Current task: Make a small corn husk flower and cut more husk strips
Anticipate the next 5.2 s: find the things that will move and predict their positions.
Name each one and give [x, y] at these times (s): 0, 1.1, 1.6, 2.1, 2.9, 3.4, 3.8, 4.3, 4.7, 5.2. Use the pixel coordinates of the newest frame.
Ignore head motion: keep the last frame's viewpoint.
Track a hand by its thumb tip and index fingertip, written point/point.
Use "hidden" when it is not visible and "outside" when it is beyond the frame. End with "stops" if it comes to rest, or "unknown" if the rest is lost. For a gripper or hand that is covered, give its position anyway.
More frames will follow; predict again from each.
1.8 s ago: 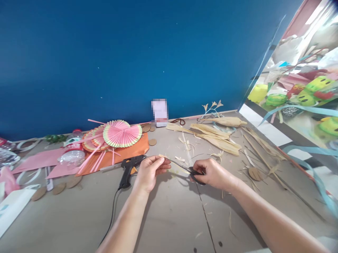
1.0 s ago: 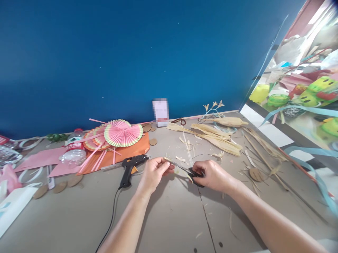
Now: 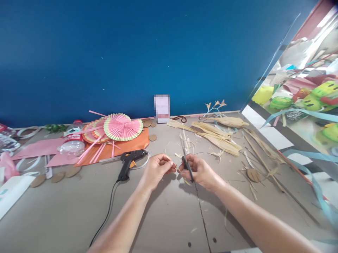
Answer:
black-handled scissors: [186, 162] [185, 163] [186, 162] [189, 169] [190, 172] [190, 172] [188, 174] [208, 182] [218, 181] [233, 179]
thin corn husk strip: [174, 168] [167, 159] [165, 154] [161, 167] [160, 170] [158, 173] [165, 162] [156, 159] [160, 161] [166, 154]
small corn husk flower piece: [178, 169] [178, 157] stops
left hand: [174, 161]/[172, 165] [165, 155]/[162, 158] [170, 155]/[171, 156] [167, 158]/[169, 159] [169, 163]/[170, 165] [169, 164]/[169, 168] [167, 165]/[166, 170] [154, 149]/[156, 148] [159, 153]/[159, 149] [161, 152]/[158, 151]
right hand: [180, 174]/[184, 165] [181, 173]/[183, 174] [182, 172]/[183, 173] [189, 178]/[192, 179] [190, 181]/[196, 185] [190, 181]/[198, 185] [189, 182]/[198, 187] [223, 183]/[222, 182] unknown

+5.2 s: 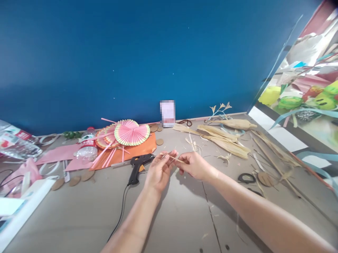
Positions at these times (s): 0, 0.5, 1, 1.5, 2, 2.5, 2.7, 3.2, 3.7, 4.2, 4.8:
thin corn husk strip: [174, 158] [182, 159] [182, 166] [178, 159] [183, 166] [183, 166] [182, 166] [183, 164] stops
small corn husk flower piece: [187, 160] [188, 159] [188, 159] [183, 160] [185, 166] [184, 166] [184, 165] stops
left hand: [169, 156]/[166, 155] [180, 165]/[182, 158] [183, 166]/[187, 169] [177, 160]/[180, 157] [184, 167]/[189, 168] [187, 171]/[189, 175] [188, 172]/[188, 173] [185, 167]/[186, 169] [184, 164]/[185, 163] [183, 163]/[182, 161] [182, 162]/[181, 163]
right hand: [176, 163]/[178, 170] [187, 160]/[187, 167] [192, 155]/[188, 158] [189, 163]/[183, 164] [185, 164]/[187, 166] [183, 165]/[185, 167] [182, 165]/[186, 168] [183, 162]/[185, 164] [183, 161]/[186, 167] [184, 161]/[185, 167] [184, 164]/[184, 165]

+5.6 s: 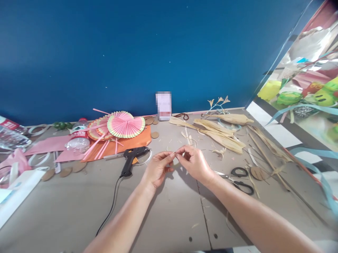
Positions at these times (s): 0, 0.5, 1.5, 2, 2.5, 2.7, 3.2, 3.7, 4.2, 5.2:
left hand: [176, 155]/[175, 156] [174, 153]/[173, 154] [171, 152]/[167, 155] [170, 150]/[174, 149] [174, 153]/[174, 154] [174, 153]/[174, 152] [172, 152]/[171, 150] [174, 153]/[173, 150] [174, 155]/[173, 150] [176, 158]/[178, 161]
right hand: [178, 156]/[177, 157] [180, 152]/[182, 154] [179, 150]/[181, 153] [180, 150]/[182, 152] [179, 151]/[182, 153] [180, 151]/[182, 154] [182, 150]/[184, 152] [180, 154]/[178, 142] [181, 154]/[180, 155] [180, 157]/[180, 159]

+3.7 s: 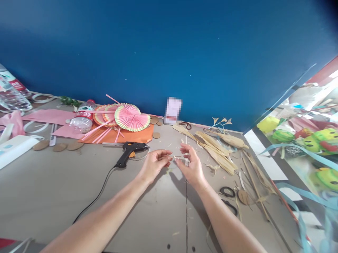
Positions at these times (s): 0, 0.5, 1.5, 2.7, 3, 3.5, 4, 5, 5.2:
thin corn husk strip: [174, 157] [174, 157] [174, 160] [174, 162] [173, 163] [172, 165] [174, 161] [175, 158] [175, 158]
left hand: [173, 157]/[172, 154] [173, 159]/[172, 154] [174, 162]/[174, 165] [170, 167]/[172, 169] [172, 165]/[172, 166] [173, 160]/[174, 163] [173, 156]/[171, 161] [174, 159]/[175, 160] [174, 160]/[175, 160]
right hand: [178, 160]/[179, 147] [179, 159]/[178, 160] [178, 162]/[177, 164] [177, 167]/[175, 168] [177, 166]/[175, 166] [179, 161]/[179, 163] [182, 159]/[183, 151] [178, 158]/[175, 158] [178, 159]/[175, 159]

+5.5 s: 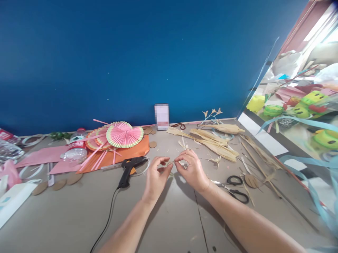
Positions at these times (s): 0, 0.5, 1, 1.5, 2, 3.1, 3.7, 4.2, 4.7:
thin corn husk strip: [172, 163] [174, 164] [176, 164] [175, 165] [174, 165] [167, 161] [174, 168] [171, 164] [163, 161]
left hand: [172, 165]/[172, 160] [174, 166]/[177, 164] [175, 168]/[179, 168] [175, 167]/[177, 169] [176, 167]/[177, 172] [169, 163]/[169, 163] [176, 167]/[176, 170] [172, 164]/[171, 165] [163, 158]/[163, 162]
right hand: [177, 162]/[175, 163] [177, 164]/[175, 165] [179, 166]/[178, 167] [179, 162]/[177, 165] [176, 165]/[174, 166] [183, 153]/[183, 157] [176, 162]/[175, 167] [171, 170]/[172, 176] unknown

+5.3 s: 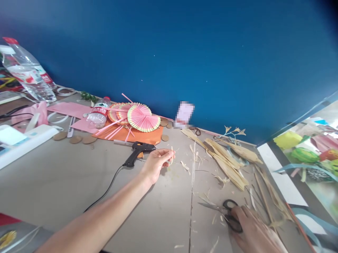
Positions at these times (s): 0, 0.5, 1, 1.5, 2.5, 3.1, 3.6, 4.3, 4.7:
black-handled scissors: [222, 209] [220, 209] [221, 213] [200, 182] [205, 207] [226, 208] [235, 208] stops
thin corn husk strip: [172, 155] [172, 154] [174, 157] [175, 159] [177, 159] [174, 155] [175, 156] [181, 166] [183, 168]
left hand: [175, 152]/[173, 159] [174, 152]/[174, 157] [176, 154]/[174, 161] [178, 157]/[178, 161] [180, 160]/[178, 167] [177, 155]/[176, 160] [177, 156]/[176, 158] [183, 165]/[183, 166] [184, 167]/[185, 170]
right hand: [239, 231]/[233, 222] [235, 221]/[230, 210] [236, 219]/[231, 218] [203, 191]/[208, 193] [218, 211]/[221, 213] [249, 224]/[244, 218] [195, 175]/[187, 166] [192, 165]/[190, 164] [191, 163]/[189, 162]

